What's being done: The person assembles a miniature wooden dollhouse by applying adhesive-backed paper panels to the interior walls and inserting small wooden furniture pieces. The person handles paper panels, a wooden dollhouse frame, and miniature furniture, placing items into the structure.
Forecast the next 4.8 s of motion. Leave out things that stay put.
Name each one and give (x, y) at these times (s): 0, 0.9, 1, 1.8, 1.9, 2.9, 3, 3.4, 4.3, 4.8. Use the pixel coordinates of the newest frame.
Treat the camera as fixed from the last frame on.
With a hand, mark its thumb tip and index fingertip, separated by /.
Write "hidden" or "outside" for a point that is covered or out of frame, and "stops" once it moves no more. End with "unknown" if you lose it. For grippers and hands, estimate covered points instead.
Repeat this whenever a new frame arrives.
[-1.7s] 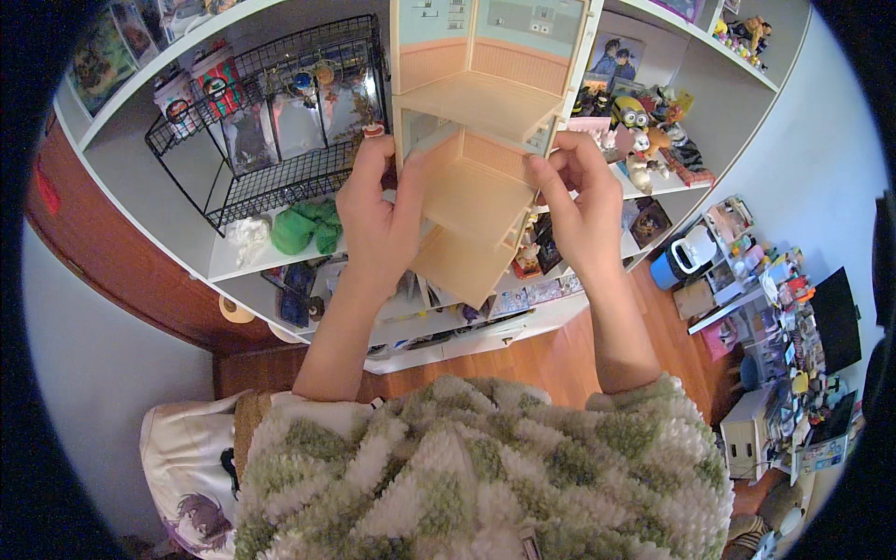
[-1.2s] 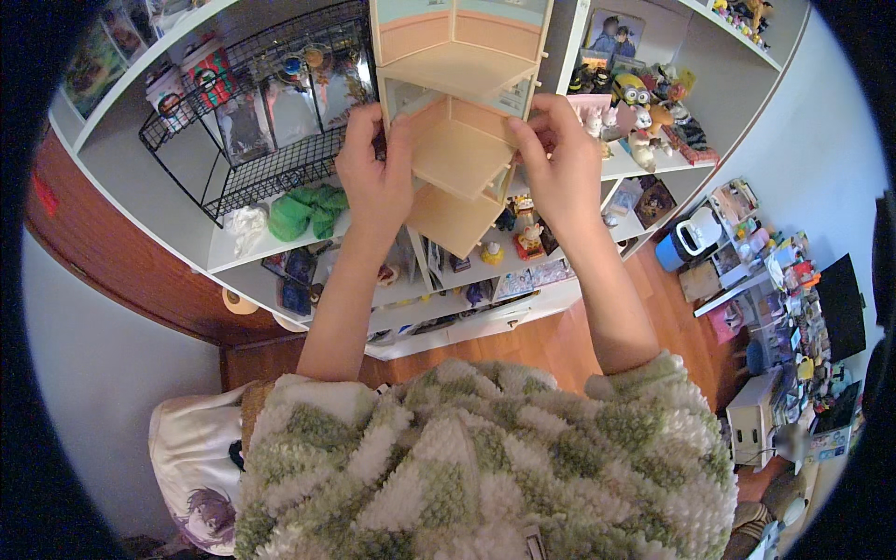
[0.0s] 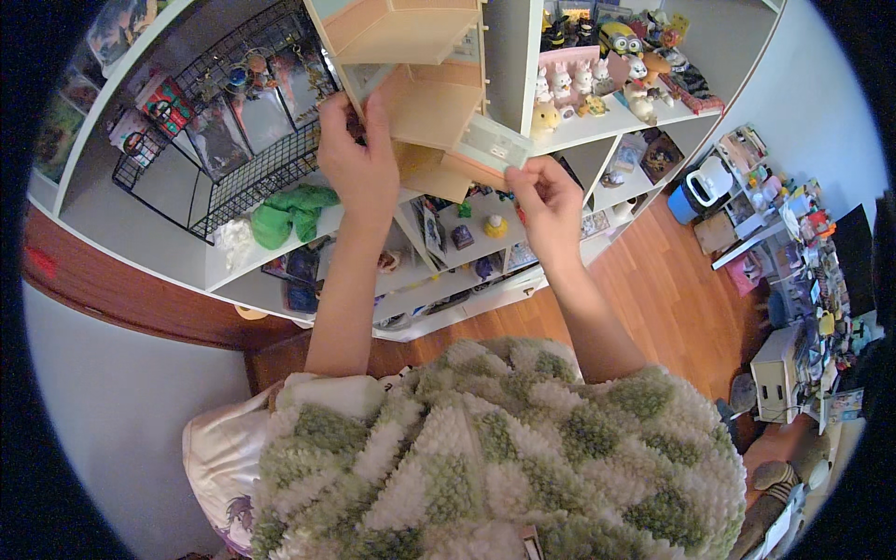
three-tier wooden dollhouse: (417, 73) (430, 112) stops
green and peach wallpaper panel with window print: (490, 151) (507, 212) (496, 235) (409, 331) (397, 347) (361, 389) (361, 387) (350, 390) (321, 411) (355, 444)
left hand: (375, 97)/(356, 97) (473, 233)/(453, 201) (489, 243)/(470, 214) (422, 320)/(417, 312) (406, 336)/(403, 330) (368, 382)/(365, 379) (367, 380)/(362, 377) (357, 383)/(351, 376) (337, 415)/(319, 418) (351, 453)/(354, 453)
right hand: (507, 171)/(514, 180) (534, 229)/(539, 219) (527, 249)/(531, 229) (432, 304)/(430, 300) (418, 320)/(415, 317) (381, 363)/(374, 359) (381, 361)/(373, 358) (375, 365)/(369, 360) (345, 401)/(344, 397) (358, 426)/(359, 424)

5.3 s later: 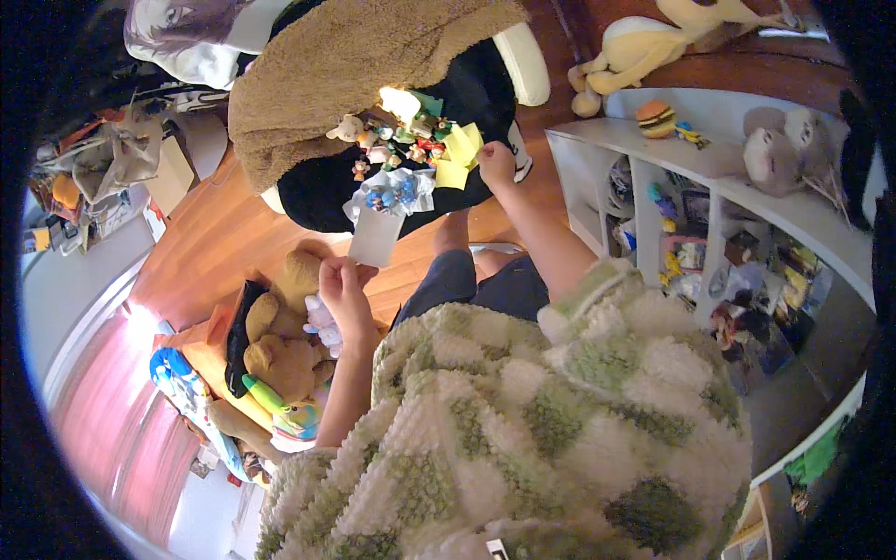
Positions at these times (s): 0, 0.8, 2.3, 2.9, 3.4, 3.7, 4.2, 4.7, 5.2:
three-tier wooden dollhouse: (752, 525) (752, 525) (752, 525) (752, 525) (767, 529) (765, 527) (739, 547) outside (680, 542)
green and peach wallpaper panel with window print: (375, 235) (584, 260) (679, 518) (688, 520) (683, 520) (679, 526) (676, 526) (637, 556) (645, 529)
green and peach wallpaper panel with shelf print: hidden hidden (738, 491) (766, 493) (748, 509) (736, 518) (716, 532) outside (653, 537)
left hand: (346, 257)/(352, 262) (534, 267)/(530, 270) (728, 491)/(745, 490) (778, 506)/(779, 506) (779, 526)/(793, 512) (778, 528)/(792, 510) (748, 551)/(762, 537) outside (719, 556)/(731, 533)
right hand: (479, 151)/(482, 151) (564, 329)/(591, 318) (661, 520)/(657, 525) (670, 522)/(668, 527) (664, 522)/(663, 527) (659, 528)/(658, 534) (656, 526)/(660, 534) (623, 559)/outside (641, 533)/(643, 536)

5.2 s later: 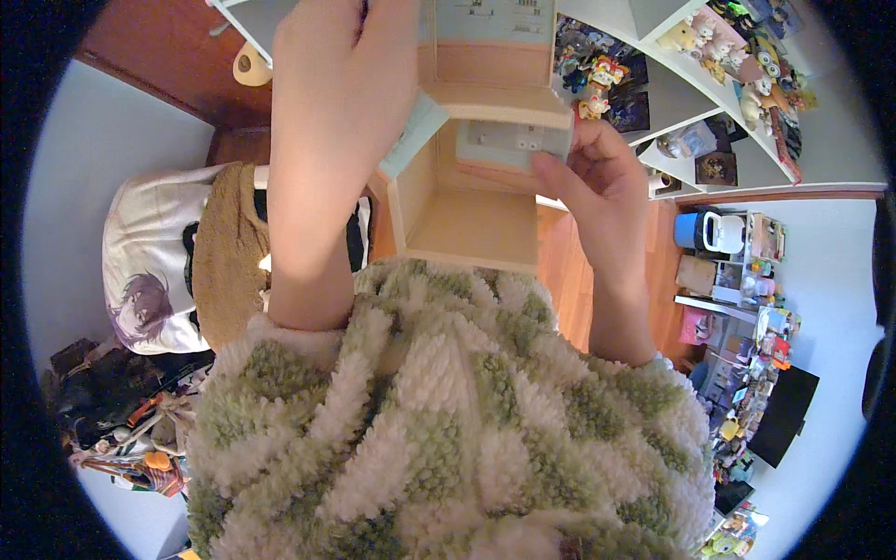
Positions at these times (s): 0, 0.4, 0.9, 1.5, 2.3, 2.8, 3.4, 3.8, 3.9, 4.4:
three-tier wooden dollhouse: (469, 77) (461, 61) (464, 52) (464, 55) (453, 52) (436, 49) (438, 42) (444, 38) stops
green and peach wallpaper panel with window print: (510, 154) (482, 132) (474, 123) (469, 121) (453, 117) (439, 113) (435, 105) (442, 100) (443, 98) (455, 99)
green and peach wallpaper panel with shelf print: (410, 140) (388, 118) (385, 108) (389, 105) (381, 104) (362, 99) (364, 89) (370, 88) stops
left hand: outside/(386, 4) outside outside outside outside outside outside outside outside outside
right hand: (532, 161)/(561, 158) (503, 134)/(533, 138) (497, 123)/(526, 128) (498, 118)/(520, 120) (483, 113)/(510, 112) (477, 109)/(494, 110) (475, 98)/(491, 104) (474, 90)/(502, 96) (473, 87)/(504, 95) (481, 80)/(509, 90)

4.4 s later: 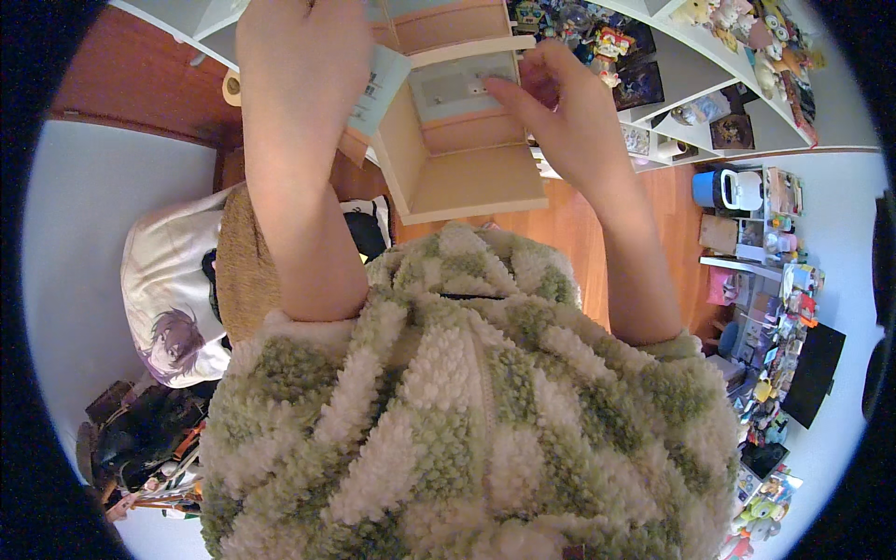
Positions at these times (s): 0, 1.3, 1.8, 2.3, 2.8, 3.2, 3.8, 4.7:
three-tier wooden dollhouse: (448, 35) (457, 32) (440, 45) (453, 70) (456, 69) (457, 79) (459, 58) (508, 51)
green and peach wallpaper panel with window print: (466, 102) (473, 98) (464, 118) (447, 128) (443, 141) (451, 129) (469, 137) (525, 136)
green and peach wallpaper panel with shelf print: (375, 98) (401, 95) (363, 105) (381, 125) (384, 128) (377, 134) (372, 131) (430, 119)
left hand: outside outside outside outside outside/(357, 10) outside/(362, 1) outside outside
right hand: (492, 80)/(523, 85) (455, 121)/(516, 59) (558, 164)/(535, 148) (495, 187)/(448, 185) (486, 185)/(447, 173) (491, 205)/(446, 193) (532, 189)/(502, 170) (573, 88)/(574, 96)

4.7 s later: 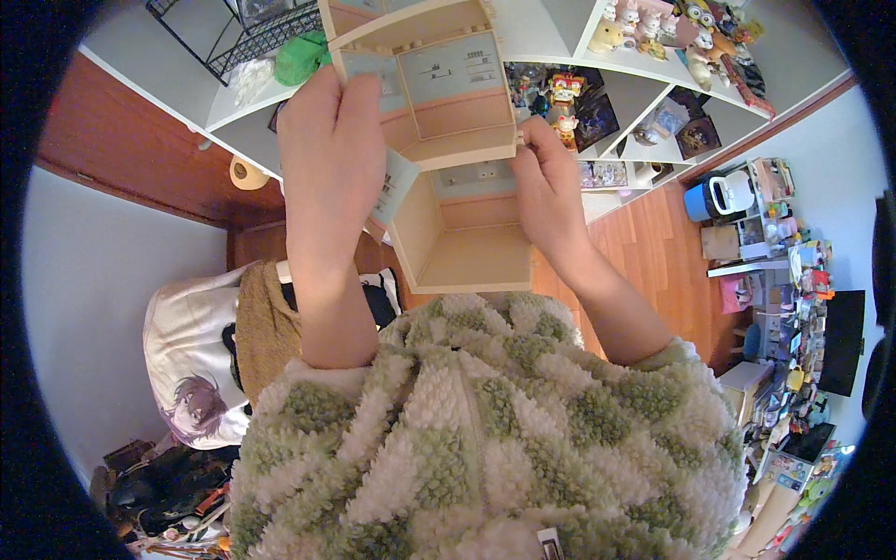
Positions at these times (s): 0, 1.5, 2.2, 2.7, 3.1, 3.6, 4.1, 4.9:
three-tier wooden dollhouse: (448, 126) outside outside outside outside stops
green and peach wallpaper panel with shelf print: (391, 192) hidden hidden hidden hidden (426, 210) (384, 296) (351, 344)
left hand: (359, 78)/(357, 100) outside outside outside outside (425, 182)/(422, 185) (387, 278)/(379, 277) (351, 337)/(338, 331)
right hand: (506, 143)/(510, 149) (530, 114)/(552, 93) (552, 144)/(561, 138) (543, 163)/(548, 158) (524, 141)/(530, 130) (441, 185)/(444, 182) (404, 267)/(401, 264) (373, 326)/(374, 321)

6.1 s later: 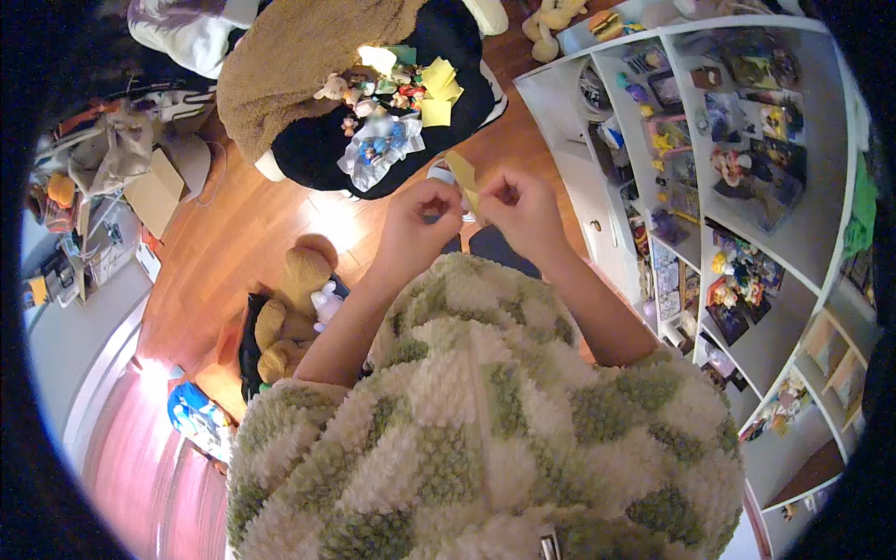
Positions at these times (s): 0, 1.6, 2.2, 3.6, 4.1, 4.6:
three-tier wooden dollhouse: (837, 364) (837, 364) (837, 364) (854, 351) (830, 400) (745, 403)
green and peach wallpaper panel with shelf print: (445, 193) (615, 182) (730, 324) (820, 351) (796, 402) (730, 377)
yellow backing paper: (462, 175) (447, 100) (447, 100) hidden hidden hidden
left hand: (458, 212)/(454, 209) (583, 165)/(595, 166) (725, 312)/(730, 305) (820, 341)/(831, 331) (795, 396)/(817, 384) (768, 348)/(751, 342)
right hand: (482, 194)/(487, 198) (627, 208)/(635, 204) (725, 344)/(727, 344) (838, 375)/(835, 382) (817, 423)/(813, 430) (755, 420)/(751, 428)

